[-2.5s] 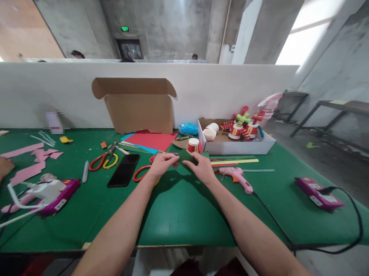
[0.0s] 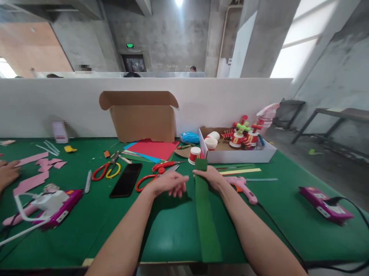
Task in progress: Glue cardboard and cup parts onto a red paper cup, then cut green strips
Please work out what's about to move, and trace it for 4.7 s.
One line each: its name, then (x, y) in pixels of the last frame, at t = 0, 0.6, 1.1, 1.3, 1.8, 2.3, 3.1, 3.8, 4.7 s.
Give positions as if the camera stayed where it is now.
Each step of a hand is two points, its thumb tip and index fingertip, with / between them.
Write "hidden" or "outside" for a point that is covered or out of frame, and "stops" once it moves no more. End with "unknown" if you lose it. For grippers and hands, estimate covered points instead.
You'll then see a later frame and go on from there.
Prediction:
green paper strip: (205, 211) (197, 184) (220, 198) (220, 198) (220, 198) (220, 198) (221, 195) (223, 206) (219, 205)
red utility knife: (167, 165) (167, 165) (167, 165) (167, 165) (167, 165) (167, 164) (163, 160) (163, 168) (164, 175)
left hand: (191, 178)/(185, 191) (177, 183)/(168, 185) (204, 182)/(209, 179) unknown
right hand: (192, 171)/(194, 171) (204, 185)/(199, 175) (178, 229)/(176, 227) unknown

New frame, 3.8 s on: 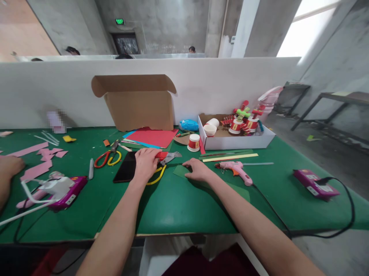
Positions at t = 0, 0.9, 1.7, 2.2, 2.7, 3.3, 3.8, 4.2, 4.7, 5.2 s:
green paper strip: (219, 185) (215, 184) (219, 181) (219, 187) (219, 190) (223, 191) stops
red utility knife: (163, 155) (164, 162) (161, 183) (160, 184) (160, 189) stops
left hand: (156, 157)/(162, 152) (156, 163)/(165, 159) (153, 186)/(161, 183) (154, 184)/(162, 179) (152, 192)/(163, 185) stops
right hand: (183, 175)/(181, 166) (179, 175)/(184, 169) (185, 172)/(187, 174) (183, 176)/(186, 180) (180, 181)/(173, 181) (179, 183)/(172, 185) (179, 184)/(172, 185) (179, 184)/(172, 185) (179, 188)/(172, 185) (181, 187)/(172, 185)

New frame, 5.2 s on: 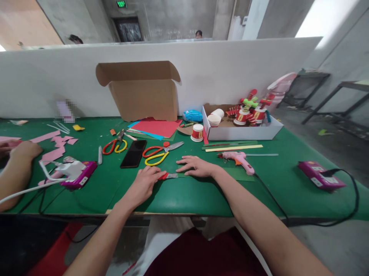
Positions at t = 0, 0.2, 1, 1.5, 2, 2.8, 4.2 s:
red utility knife: (164, 176) (166, 175) (156, 176) (159, 175) (160, 176) (163, 176) (167, 175)
left hand: (156, 177)/(167, 173) (156, 177)/(168, 172) (145, 178)/(158, 172) (149, 177)/(160, 172) (151, 178)/(163, 172) (153, 178)/(164, 173) (158, 177)/(169, 173)

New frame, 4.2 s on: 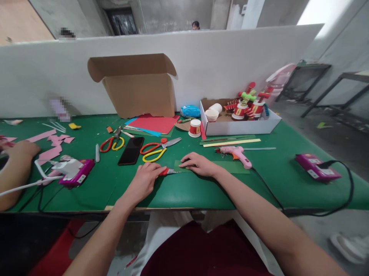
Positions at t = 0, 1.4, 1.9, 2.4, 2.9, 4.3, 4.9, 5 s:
green paper strip: (219, 165) (220, 166) (220, 166) (215, 168) (204, 170) stops
red utility knife: (165, 172) (169, 173) (170, 173) (165, 175) (166, 173) (170, 173) (174, 172) (173, 173)
left hand: (156, 173)/(167, 169) (160, 175)/(172, 170) (162, 175)/(173, 170) (155, 177)/(167, 171) (155, 176)/(167, 170) (162, 174)/(172, 171) (166, 174)/(175, 171) (166, 174)/(175, 171)
right hand: (185, 167)/(178, 167) (185, 166)/(178, 168) (185, 166)/(178, 168) (182, 165)/(175, 166) (199, 166)/(190, 164) stops

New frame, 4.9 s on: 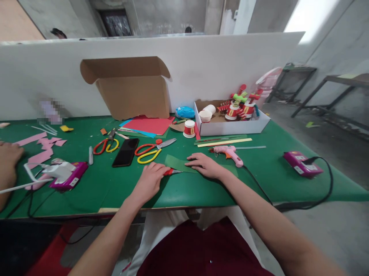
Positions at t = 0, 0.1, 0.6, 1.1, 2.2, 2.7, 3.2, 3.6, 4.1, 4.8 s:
green paper strip: (197, 169) (197, 169) (197, 169) (197, 169) (197, 169) (197, 169) (190, 169) (184, 167) stops
red utility knife: (169, 172) (168, 173) (169, 172) (172, 173) (176, 173) (177, 173) (175, 172) (163, 171) (165, 172) (169, 173)
left hand: (160, 173)/(170, 170) (160, 174)/(170, 171) (162, 174)/(171, 171) (164, 175)/(174, 171) (168, 175)/(178, 171) (169, 174)/(179, 171) (165, 174)/(175, 170) (155, 172)/(165, 169) (157, 173)/(167, 170) (160, 175)/(170, 171)
right hand: (191, 166)/(184, 165) (191, 166)/(184, 165) (191, 166)/(184, 165) (191, 165)/(184, 165) (191, 165)/(184, 165) (191, 165)/(184, 165) (185, 166)/(177, 165) (184, 164)/(176, 163) (192, 167)/(183, 167) (191, 168)/(183, 167)

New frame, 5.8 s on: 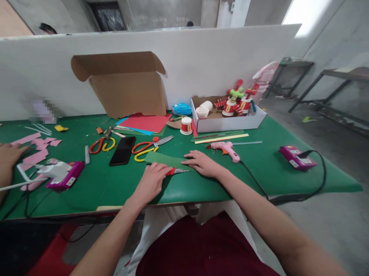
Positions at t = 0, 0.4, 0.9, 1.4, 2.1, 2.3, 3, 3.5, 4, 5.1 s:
red utility knife: (171, 172) (171, 172) (173, 173) (177, 173) (182, 175) (186, 174) (188, 174) (194, 175) (196, 176) (173, 136)
left hand: (163, 174)/(173, 170) (163, 174)/(173, 170) (166, 175)/(176, 170) (169, 176)/(180, 171) (174, 177)/(185, 173) (176, 177)/(187, 172) (179, 177)/(190, 173) (183, 179)/(195, 174) (186, 179)/(198, 174) (167, 141)/(174, 136)
right hand: (188, 165)/(180, 164) (198, 165)/(191, 163) (197, 166)/(191, 165) (197, 166)/(191, 165) (197, 166)/(191, 165) (197, 166)/(191, 165) (207, 167)/(199, 166) (206, 167)/(199, 166) (206, 167)/(199, 166) (199, 155)/(200, 156)

